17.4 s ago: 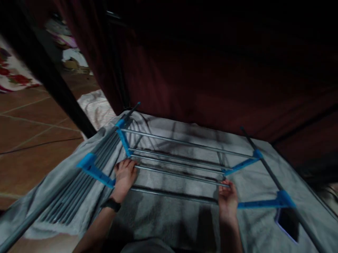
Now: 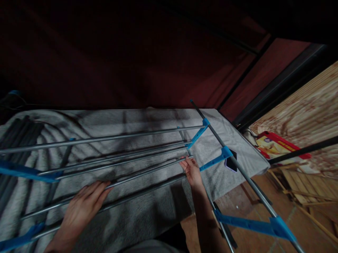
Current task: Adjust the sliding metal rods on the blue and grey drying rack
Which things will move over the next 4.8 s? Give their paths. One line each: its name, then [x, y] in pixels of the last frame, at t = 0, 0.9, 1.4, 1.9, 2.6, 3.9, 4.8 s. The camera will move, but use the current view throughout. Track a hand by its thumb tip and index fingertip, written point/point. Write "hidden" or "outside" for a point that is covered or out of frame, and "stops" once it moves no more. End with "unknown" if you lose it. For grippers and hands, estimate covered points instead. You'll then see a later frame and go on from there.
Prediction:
grey metal rod: [132, 177] [135, 177] [136, 178] [139, 178] [141, 176] [132, 177] [144, 174]
left hand: [101, 196]/[110, 189] [106, 194]/[112, 187] [108, 191]/[112, 186] [112, 192]/[115, 186] [112, 189]/[116, 182] [105, 190]/[109, 185] [109, 187]/[115, 183]

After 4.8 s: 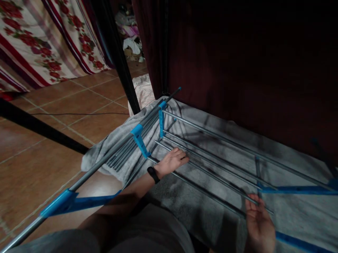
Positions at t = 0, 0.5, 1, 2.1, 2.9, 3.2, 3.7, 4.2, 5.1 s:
grey metal rod: [205, 171] [205, 170] [203, 172] [260, 122] [202, 169] [194, 161] [195, 162] [196, 167] [200, 172]
left hand: [185, 160]/[187, 161] [187, 160]/[189, 160] [186, 164]/[188, 163] [188, 153]/[190, 154] [182, 159]/[189, 161] [177, 153]/[181, 153] [177, 155]/[180, 154] [172, 157]/[175, 155] [171, 158]/[175, 158]

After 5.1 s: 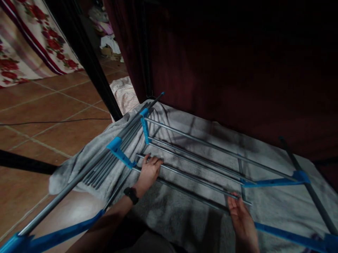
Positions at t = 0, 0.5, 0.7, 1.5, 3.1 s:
left hand: [159, 165]/[164, 165] [163, 168]/[170, 166] [167, 169]/[169, 165] [167, 170]/[167, 166] [167, 169]/[170, 170]

